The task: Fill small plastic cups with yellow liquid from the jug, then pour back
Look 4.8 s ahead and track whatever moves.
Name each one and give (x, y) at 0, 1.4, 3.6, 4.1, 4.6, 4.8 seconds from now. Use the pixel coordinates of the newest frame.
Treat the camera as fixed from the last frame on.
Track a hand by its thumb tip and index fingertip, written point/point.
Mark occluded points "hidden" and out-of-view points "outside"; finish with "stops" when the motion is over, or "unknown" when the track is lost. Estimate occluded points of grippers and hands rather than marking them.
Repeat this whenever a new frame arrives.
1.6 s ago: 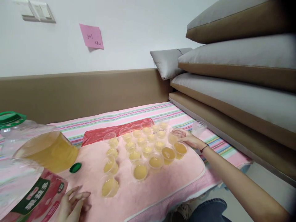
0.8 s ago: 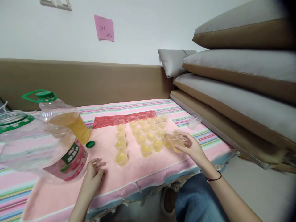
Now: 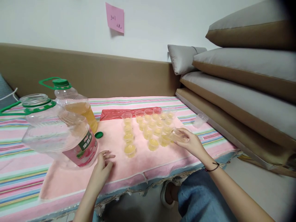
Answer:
small clear plastic cup: (176, 137) (170, 134) (203, 114) (200, 117) (201, 119) (201, 119)
right hand: (174, 140)/(175, 131) (179, 130)/(166, 132) (205, 112)/(207, 110) (205, 112)/(206, 110) (213, 114)/(214, 111) (207, 136)/(206, 130)

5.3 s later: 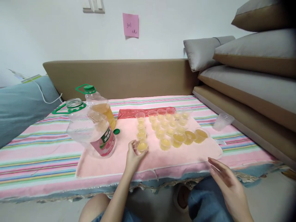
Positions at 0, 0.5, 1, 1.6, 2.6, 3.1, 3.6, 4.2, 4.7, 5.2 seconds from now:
small clear plastic cup: (142, 146) (150, 145) (153, 139) (154, 137) (155, 136) (156, 135) (157, 135) (157, 134) (158, 134) (160, 133)
left hand: (147, 149)/(137, 141) (157, 146)/(149, 137) (160, 143)/(155, 130) (161, 142)/(156, 129) (161, 141)/(159, 128) (162, 141)/(161, 128) (162, 140)/(161, 127) (162, 140)/(161, 127) (162, 140)/(163, 127) (162, 139)/(164, 126)
right hand: (211, 171)/(210, 161) (217, 169)/(214, 161) stops

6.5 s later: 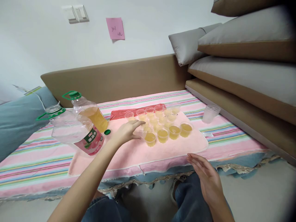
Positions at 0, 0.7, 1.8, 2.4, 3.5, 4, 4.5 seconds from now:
small clear plastic cup: (140, 131) (140, 133) (139, 135) (160, 145) (213, 102) (209, 110) (209, 110)
left hand: (141, 137)/(145, 124) (141, 138)/(146, 126) (137, 140)/(144, 125) (159, 148)/(161, 138) unknown
right hand: (193, 164)/(192, 156) (193, 164)/(192, 156) (193, 165)/(191, 156) (172, 159)/(171, 146) (210, 105)/(218, 102) (214, 102)/(217, 99) (195, 105)/(196, 109)

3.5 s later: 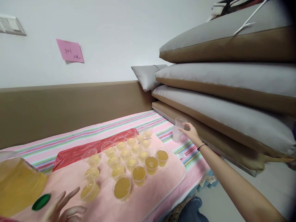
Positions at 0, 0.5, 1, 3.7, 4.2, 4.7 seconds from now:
small clear plastic cup: (180, 126) (179, 135) stops
small clear plastic cup: (89, 189) (89, 189) (89, 189) (103, 174) (106, 172) (109, 168)
right hand: (178, 128)/(183, 124) (180, 125)/(181, 122) (168, 132)/(168, 135) unknown

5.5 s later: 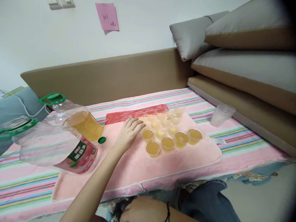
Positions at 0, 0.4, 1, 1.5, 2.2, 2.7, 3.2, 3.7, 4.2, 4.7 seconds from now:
small clear plastic cup: (138, 128) (141, 129) (141, 126) (143, 124) (131, 129) (137, 155) (184, 119) (229, 101) (221, 109) (222, 110)
left hand: (135, 129)/(145, 126) (141, 132)/(149, 129) (139, 127)/(149, 122) (139, 126)/(150, 121) (138, 130)/(132, 120) (148, 160)/(132, 137) (134, 152)/(127, 137) (121, 146)/(118, 139) (120, 147)/(116, 139) (122, 147)/(123, 145)
right hand: outside outside outside outside outside (146, 163)/(145, 129) (188, 128)/(187, 96) (230, 97)/(238, 82) (220, 108)/(225, 96) (182, 119)/(179, 115)

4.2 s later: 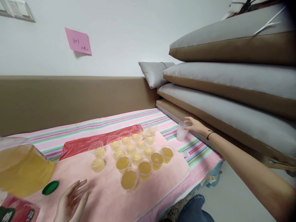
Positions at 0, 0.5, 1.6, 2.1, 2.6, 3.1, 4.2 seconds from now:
small clear plastic cup: (152, 129) (152, 129) (152, 132) (160, 129) (167, 134) (161, 136) (157, 139)
left hand: (86, 194)/(79, 182) (89, 194)/(90, 189) (82, 207)/(86, 208) (90, 207)/(94, 203) (94, 206)/(97, 201) (99, 202)/(100, 198) (97, 203)/(98, 199)
right hand: (183, 128)/(183, 119) (157, 142)/(154, 139) (142, 145)/(142, 131) (159, 130)/(163, 115) (166, 138)/(167, 122) (158, 143)/(156, 126) (158, 148)/(147, 130)

